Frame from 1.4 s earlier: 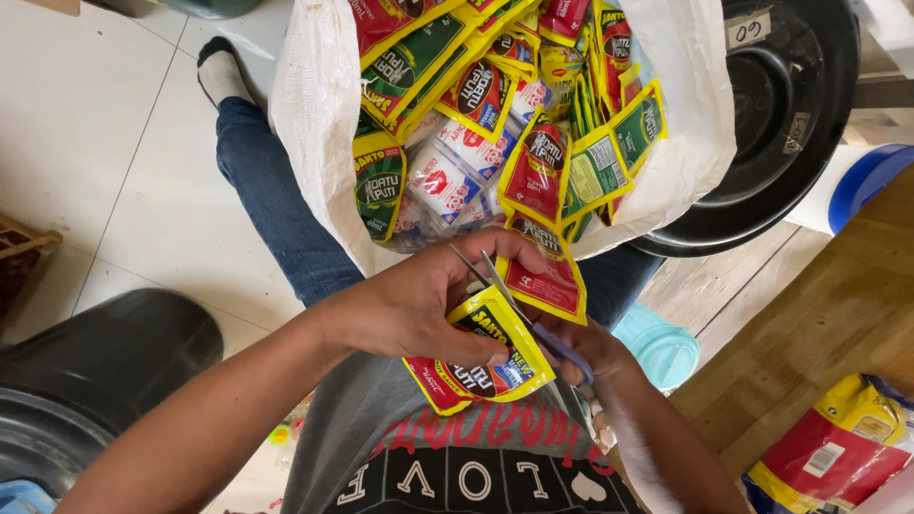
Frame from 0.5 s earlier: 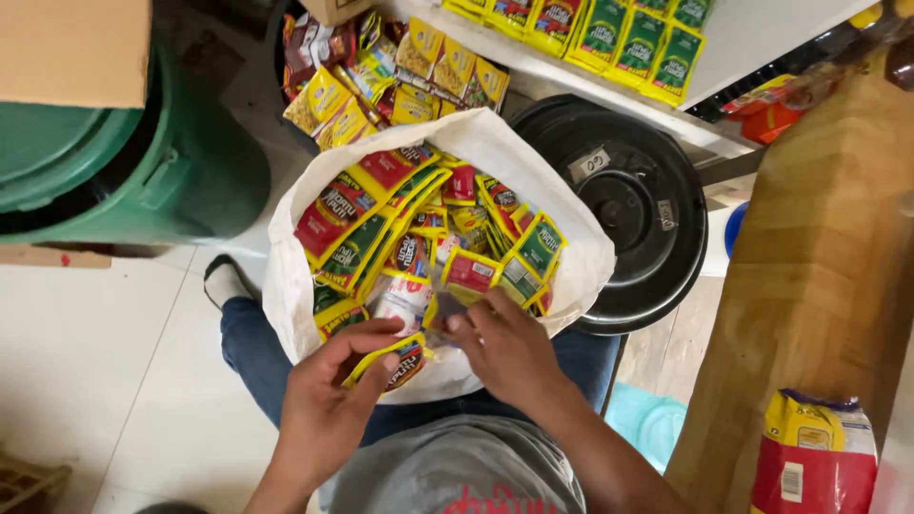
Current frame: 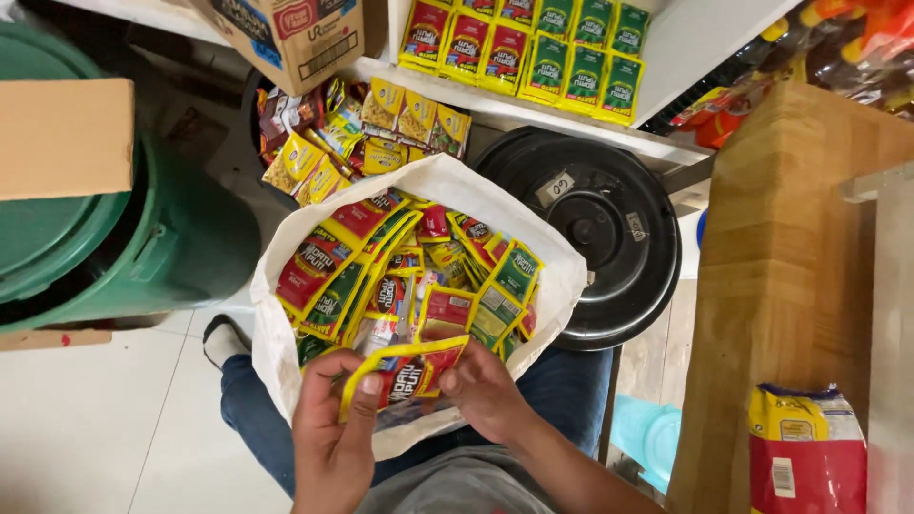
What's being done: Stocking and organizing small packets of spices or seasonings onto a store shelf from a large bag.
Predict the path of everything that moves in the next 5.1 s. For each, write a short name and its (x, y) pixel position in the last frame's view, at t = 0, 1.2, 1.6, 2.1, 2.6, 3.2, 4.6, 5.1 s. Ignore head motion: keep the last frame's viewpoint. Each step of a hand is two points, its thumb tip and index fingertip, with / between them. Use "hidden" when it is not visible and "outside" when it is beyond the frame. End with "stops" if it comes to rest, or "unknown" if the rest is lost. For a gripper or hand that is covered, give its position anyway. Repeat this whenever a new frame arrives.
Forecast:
purple-handled scissors: hidden hidden hidden hidden hidden hidden (400, 382) (429, 304)
red soy sauce sachet: (407, 374) (483, 120) (469, 76) (464, 70) (460, 66) (432, 63) stops
red soy sauce sachet: (447, 313) (447, 313) (447, 313) (447, 313) (447, 313) (447, 313) (454, 437) (448, 442)
left hand: (374, 382)/(366, 367) (467, 160)/(460, 146) (460, 115)/(445, 110) (453, 97)/(427, 104) (449, 97)/(433, 107) (339, 146)/(330, 145) (447, 476)/(456, 465) (446, 478)/(454, 471)
right hand: (452, 374)/(436, 325) (526, 105)/(526, 103) (499, 56)/(501, 55) (491, 52)/(494, 50) (454, 72)/(463, 41) (528, 98)/(528, 79) (414, 370)/(414, 359) (427, 364)/(432, 329)

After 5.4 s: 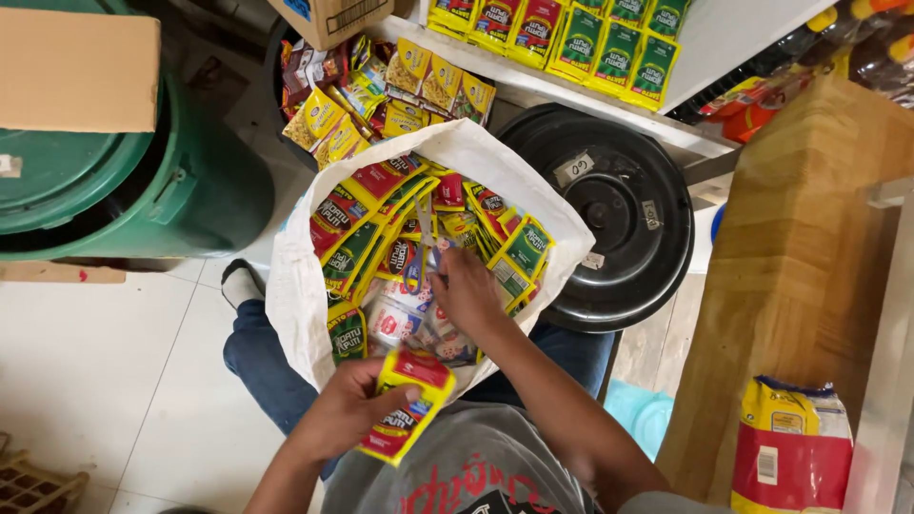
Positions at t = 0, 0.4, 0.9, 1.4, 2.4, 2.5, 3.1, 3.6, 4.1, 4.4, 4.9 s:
purple-handled scissors: (426, 257) (432, 256) (462, 279) (579, 431) (552, 439) (553, 438) (545, 441) (542, 444) stops
red soy sauce sachet: (421, 371) (363, 334) (401, 355) (428, 341) (440, 358) (440, 358) (439, 362) (440, 370) (445, 377) (436, 381) (439, 383)
red soy sauce sachet: (396, 421) (356, 406) (378, 418) (408, 413) (420, 420) (420, 420) (417, 428) (418, 434) (423, 441) (414, 443) (416, 446)
left hand: (417, 394)/(425, 385) (367, 365)/(353, 345) (398, 397)/(403, 344) (435, 418)/(429, 350) (447, 428)/(445, 361) (447, 429)/(446, 361) (442, 438)/(443, 369) (445, 445)/(452, 376) (447, 453)/(456, 384) (444, 453)/(446, 370) (449, 457)/(449, 376)
right hand: (429, 277)/(448, 270) (436, 271)/(446, 278) (466, 286)/(472, 302) (643, 490)/(581, 443) (598, 477)/(553, 446) (596, 477)/(552, 446) (576, 467)/(563, 448) (568, 473)/(548, 455) (575, 481)/(521, 446) (564, 471)/(545, 457) (563, 475)/(532, 453)

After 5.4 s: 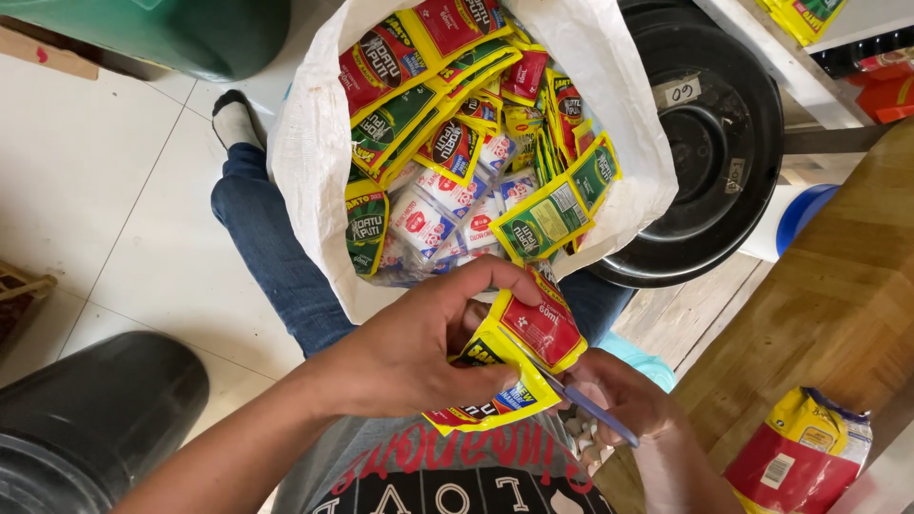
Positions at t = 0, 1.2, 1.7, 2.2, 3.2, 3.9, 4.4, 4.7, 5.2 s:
purple-handled scissors: (568, 394) (545, 383) (537, 382) (534, 376) (532, 255) (509, 205) stops
red soy sauce sachet: (543, 321) (531, 328) (526, 325) (523, 335) (477, 210) (510, 199) (530, 255) (513, 287) (611, 176)
red soy sauce sachet: (490, 385) (488, 398) (484, 396) (482, 401) (426, 289) (413, 283) stops
left hand: (511, 380)/(537, 308) (507, 393)/(532, 317) (501, 395)/(527, 312) (499, 404)/(526, 323) (455, 267)/(455, 212) (470, 239)/(456, 232) (478, 268)/(450, 261) (488, 289)/(481, 226) (546, 248)/(554, 222)
right hand: (615, 436)/(535, 365) (584, 432)/(523, 344) (570, 425)/(521, 345) (581, 431)/(538, 369) (526, 297)/(525, 303) (511, 235)/(542, 231) (525, 258)/(533, 226) (528, 281)/(501, 259) (577, 221)/(589, 212)

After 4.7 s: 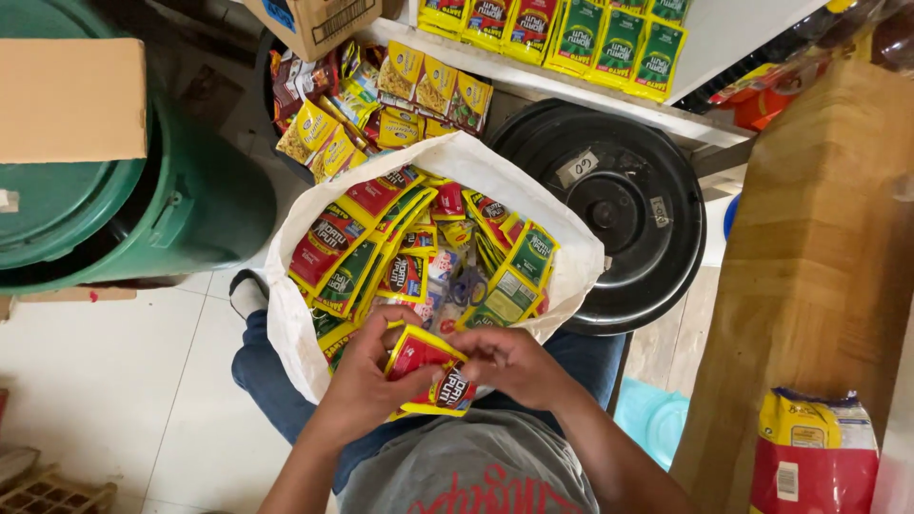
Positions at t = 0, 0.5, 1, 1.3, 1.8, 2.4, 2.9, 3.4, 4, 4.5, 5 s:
red soy sauce sachet: (433, 374) (487, 270) (535, 135) (529, 98) (508, 53) (507, 51) (512, 44) (500, 23) stops
red soy sauce sachet: (406, 378) (406, 378) (406, 378) (406, 378) (406, 378) (406, 378) (406, 378) (406, 378) (427, 344) (469, 393) (477, 321)
left hand: (438, 374)/(419, 323) (481, 324)/(483, 300) (492, 149)/(488, 152) (507, 109)/(510, 111) (492, 48)/(488, 50) (488, 55)/(493, 28) (486, 53)/(504, 24) (390, 119)/(395, 95) (373, 352)/(375, 310) (468, 424)/(474, 403) (486, 354)/(486, 323)
right hand: (475, 356)/(453, 342) (503, 292)/(513, 282) (545, 153)/(548, 154) (545, 104)/(547, 103) (520, 67)/(525, 69) (518, 66)/(518, 53) (527, 76)/(536, 61) (520, 209)/(520, 202) (444, 366)/(445, 347) (496, 423)/(490, 405) (519, 349)/(510, 342)

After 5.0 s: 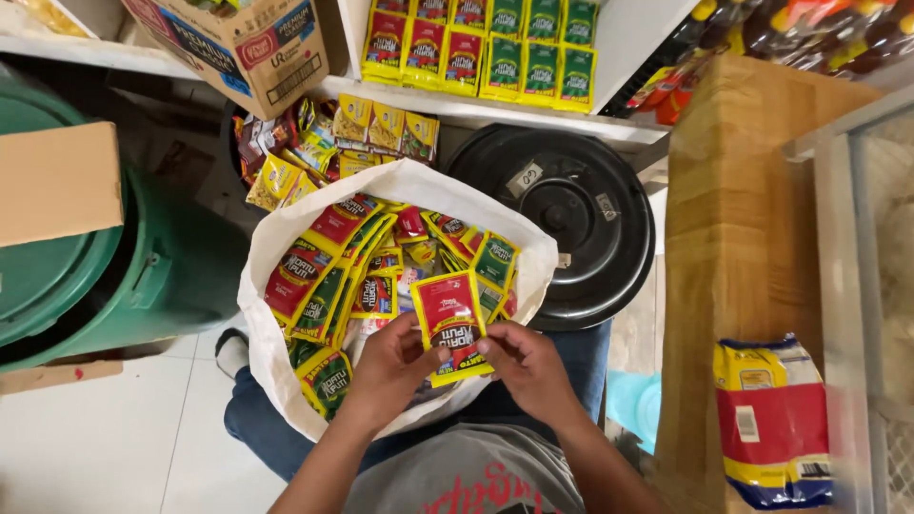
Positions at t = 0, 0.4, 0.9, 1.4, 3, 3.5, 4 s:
red soy sauce sachet: (451, 327) (475, 266) (481, 115) (492, 87) (472, 50) stops
left hand: (448, 353)/(446, 324) (456, 282)/(463, 263) (464, 106)/(460, 114) (476, 78)/(475, 76) (453, 59)/(453, 27) unknown
right hand: (483, 345)/(477, 340) (506, 285)/(502, 279) (500, 130)/(504, 128) (507, 101)/(506, 80) (535, 140)/(537, 131) (488, 273)/(493, 256) (475, 344)/(476, 287)

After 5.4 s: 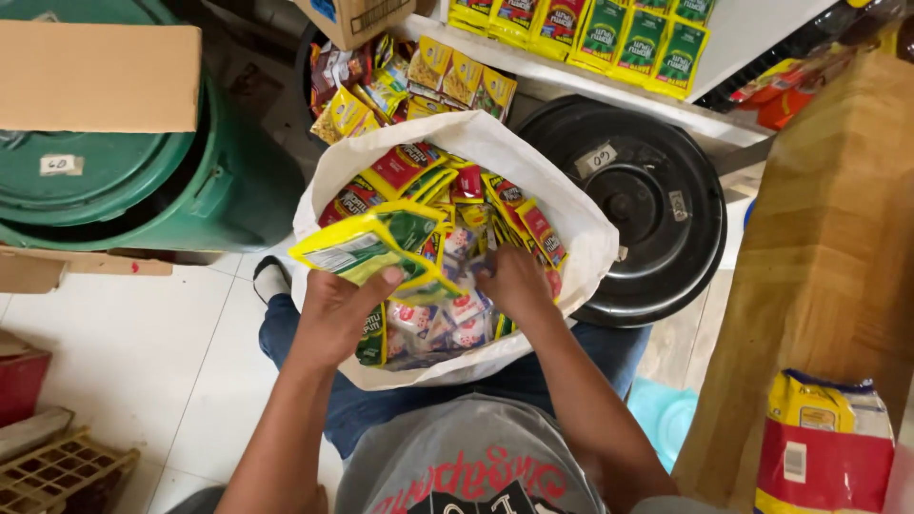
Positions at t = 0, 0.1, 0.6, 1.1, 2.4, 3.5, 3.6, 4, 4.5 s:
purple-handled scissors: (483, 263) (504, 264) (533, 273) (532, 292) (500, 359) (518, 379) (517, 379) (510, 378) (508, 376)
strip of green vinegar sachets: (374, 250) (392, 235) (430, 253) (452, 233) (491, 251) (466, 321) (466, 325) stops
left hand: (395, 269)/(392, 233) (417, 253)/(409, 206) (401, 298)/(445, 277) (432, 273)/(440, 231) (444, 289)/(414, 250) (464, 343)/(477, 286) stops
right hand: (477, 273)/(498, 264) (496, 281)/(517, 269) (533, 301)/(547, 292) (539, 318)/(548, 319) (506, 399)/(504, 385) (557, 428)/(512, 402) (556, 429)/(508, 403) (547, 427)/(506, 399) (546, 426)/(508, 401)

